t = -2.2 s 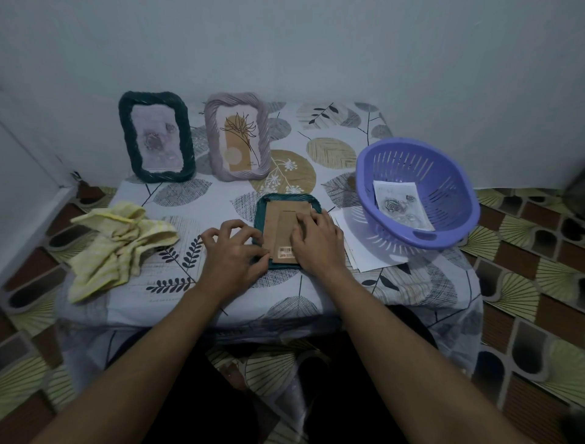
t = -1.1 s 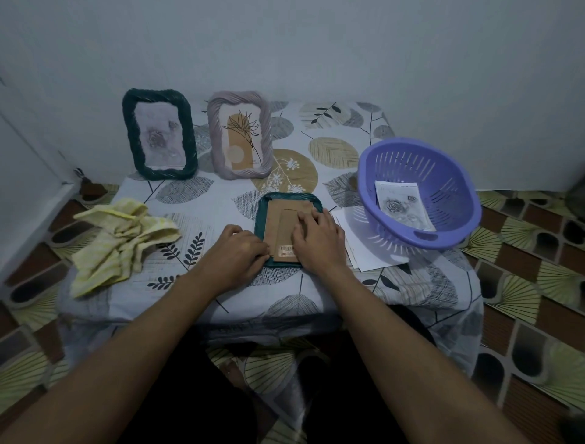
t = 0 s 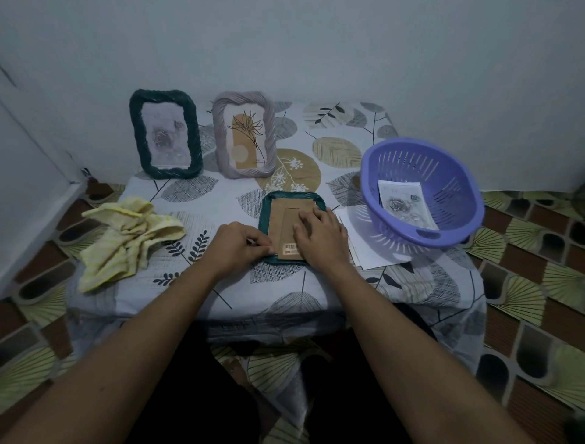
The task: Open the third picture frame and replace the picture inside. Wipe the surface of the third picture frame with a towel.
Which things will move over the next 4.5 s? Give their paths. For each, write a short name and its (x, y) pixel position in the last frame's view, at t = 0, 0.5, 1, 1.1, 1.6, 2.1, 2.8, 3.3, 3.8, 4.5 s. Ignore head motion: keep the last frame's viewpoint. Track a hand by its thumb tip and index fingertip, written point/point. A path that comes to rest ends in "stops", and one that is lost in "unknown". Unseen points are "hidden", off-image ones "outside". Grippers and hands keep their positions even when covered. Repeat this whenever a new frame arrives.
green picture frame: (291, 227) (291, 227) (293, 227) (293, 228) (292, 228) (292, 228) (292, 227) (239, 217) (264, 228) (251, 229)
left hand: (273, 248)/(272, 246) (281, 238)/(261, 220) (281, 238)/(259, 220) (281, 238)/(260, 219) (281, 238)/(259, 220) (281, 238)/(259, 218) (283, 240)/(257, 225) (221, 207)/(218, 192) (282, 246)/(276, 232) (178, 239)/(164, 231)
right hand: (298, 222)/(301, 212) (300, 225)/(302, 213) (321, 249)/(324, 246) (317, 252)/(323, 250) (324, 252)/(321, 251) (321, 250)/(313, 249) (329, 247)/(314, 233) (263, 229)/(256, 235) (293, 211)/(271, 219) (274, 208)/(269, 203)

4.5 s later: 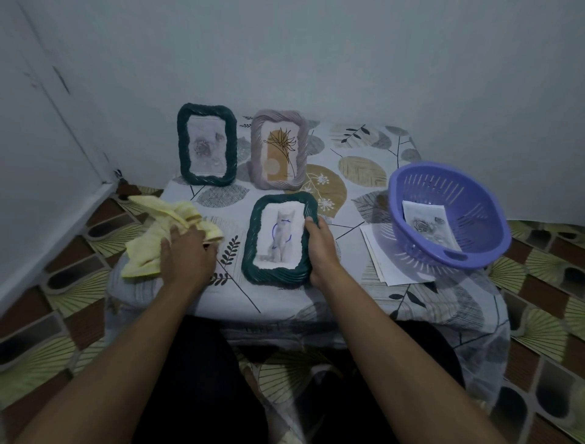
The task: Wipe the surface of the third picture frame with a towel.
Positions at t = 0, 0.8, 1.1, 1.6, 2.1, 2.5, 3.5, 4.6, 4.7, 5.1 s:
green picture frame: (281, 238) (283, 227) (309, 212) (325, 206) (299, 200) (292, 229) (325, 214) (292, 235) (294, 233) (312, 219)
yellow striped towel: (165, 233) (228, 225) (254, 253) (262, 257) (259, 235) (249, 209) (265, 248) (260, 204) (266, 202) (257, 237)
left hand: (211, 242)/(199, 234) (276, 211)/(258, 178) (309, 266)/(309, 224) (306, 269)/(312, 233) (329, 253)/(306, 186) (282, 208)/(249, 153) (311, 241)/(308, 206) (273, 183)/(249, 156) (281, 179)/(255, 157) (283, 213)/(266, 177)
right hand: (305, 219)/(299, 214) (309, 204)/(290, 200) (341, 197)/(322, 195) (357, 189)/(338, 185) (330, 187)/(311, 189) (323, 203)/(300, 202) (357, 197)/(340, 194) (329, 211)/(305, 212) (327, 207)/(305, 205) (348, 200)/(325, 195)

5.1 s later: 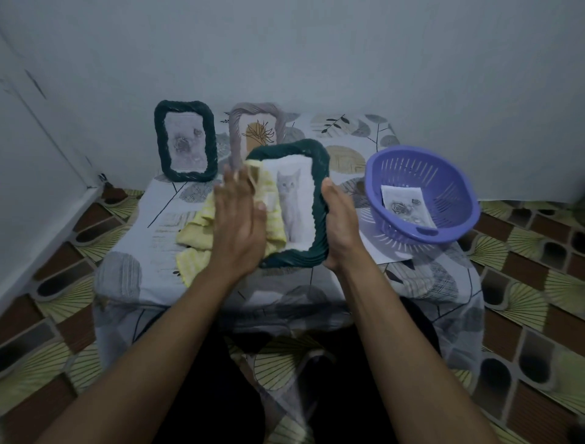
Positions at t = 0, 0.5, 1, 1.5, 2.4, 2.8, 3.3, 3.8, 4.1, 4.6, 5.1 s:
green picture frame: (287, 204) (286, 246) (276, 220) (264, 228) (281, 228) (300, 195) (306, 223) (290, 219) (290, 202) (286, 225) (301, 199)
yellow striped towel: (234, 224) (237, 225) (218, 222) (211, 220) (227, 220) (258, 235) (254, 227) (246, 224) (238, 235) (253, 230) (270, 239)
left hand: (259, 200)/(240, 167) (251, 178)/(243, 214) (238, 192)/(218, 178) (235, 178)/(221, 170) (258, 196)/(244, 165) (316, 248)/(319, 209) (307, 220)/(301, 180) (285, 200)/(267, 164) (282, 218)/(242, 193) (255, 207)/(253, 188) (302, 246)/(299, 206)
right hand: (320, 184)/(298, 181) (297, 193)/(286, 211) (329, 188)/(315, 186) (311, 188)/(291, 196) (337, 192)/(320, 208) (354, 178)/(335, 187) (340, 186)/(314, 197) (341, 190)/(322, 192) (347, 197)/(327, 195) (334, 186)/(299, 190) (344, 184)/(316, 187)

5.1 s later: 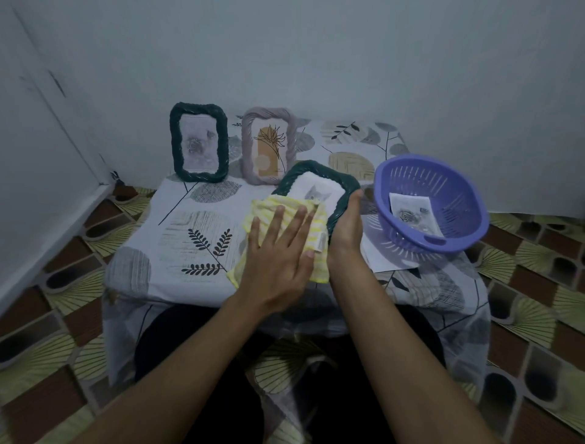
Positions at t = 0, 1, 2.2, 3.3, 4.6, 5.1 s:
green picture frame: (311, 203) (325, 204) (326, 212) (318, 210) (304, 217) (305, 206)
yellow striped towel: (279, 241) (284, 243) (281, 250) (234, 252) (193, 234) (193, 234)
left hand: (310, 250)/(308, 210) (325, 260)/(328, 231) (322, 266)/(331, 233) (227, 218)/(226, 206) (312, 256)/(303, 222) (275, 227)/(287, 209)
right hand: (354, 190)/(326, 192) (367, 189)/(346, 192) (365, 186)/(340, 185) (365, 185)/(338, 183) (336, 196)/(320, 202) (339, 207)/(344, 189)

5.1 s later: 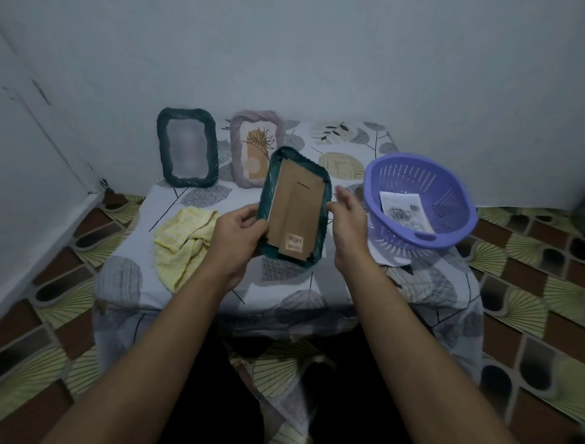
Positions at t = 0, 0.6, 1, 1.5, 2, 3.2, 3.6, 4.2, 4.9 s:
green picture frame: (295, 207) (292, 216) (290, 214) (298, 218) (297, 196) (311, 160) (326, 152) stops
left hand: (266, 229)/(277, 211) (266, 220)/(254, 195) (291, 232)/(269, 205) (285, 204)/(280, 222) (265, 206)/(277, 211) (283, 144)/(302, 151) (299, 132)/(319, 140) stops
right hand: (329, 207)/(334, 189) (316, 211)/(315, 203) (310, 214)/(310, 205) (336, 212)/(320, 217) (312, 218)/(304, 206) (342, 162)/(345, 148) (349, 157)/(355, 146) (343, 155)/(346, 144) (340, 158)/(346, 149)

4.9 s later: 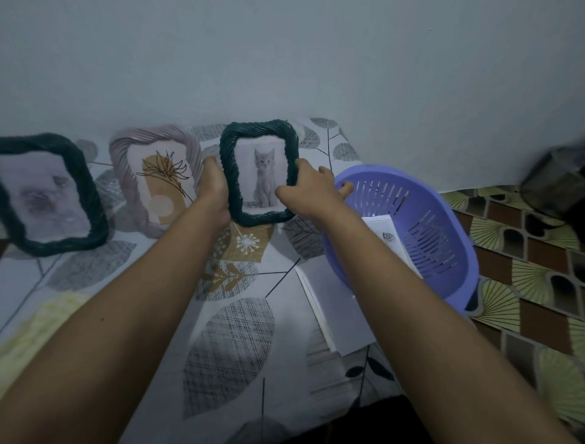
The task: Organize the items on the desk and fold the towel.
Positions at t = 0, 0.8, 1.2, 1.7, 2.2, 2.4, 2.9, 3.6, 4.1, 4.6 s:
stack of paper pictures: (336, 307) (336, 307) (348, 302) (345, 304) (245, 305) (230, 316) (239, 320) (234, 314) (241, 310) (359, 223)
purple plastic basket: (407, 236) (405, 243) (403, 242) (410, 247) (420, 267) (426, 274) stops
left hand: (220, 157)/(253, 166) (301, 300)/(307, 301) (324, 277)/(299, 256) (324, 276)/(313, 269) (212, 279)/(212, 256) (205, 293)/(205, 276) (185, 312)/(237, 288) (211, 312)/(215, 290) (222, 316)/(224, 298) (349, 222)/(336, 199)
right hand: (283, 189)/(290, 172) (331, 245)/(335, 231) (334, 259)/(340, 263) (333, 258)/(341, 264) (327, 256)/(320, 235) (283, 302)/(255, 284) (237, 329)/(239, 297) (244, 317)/(245, 279) (263, 317)/(250, 295) (383, 226)/(381, 195)

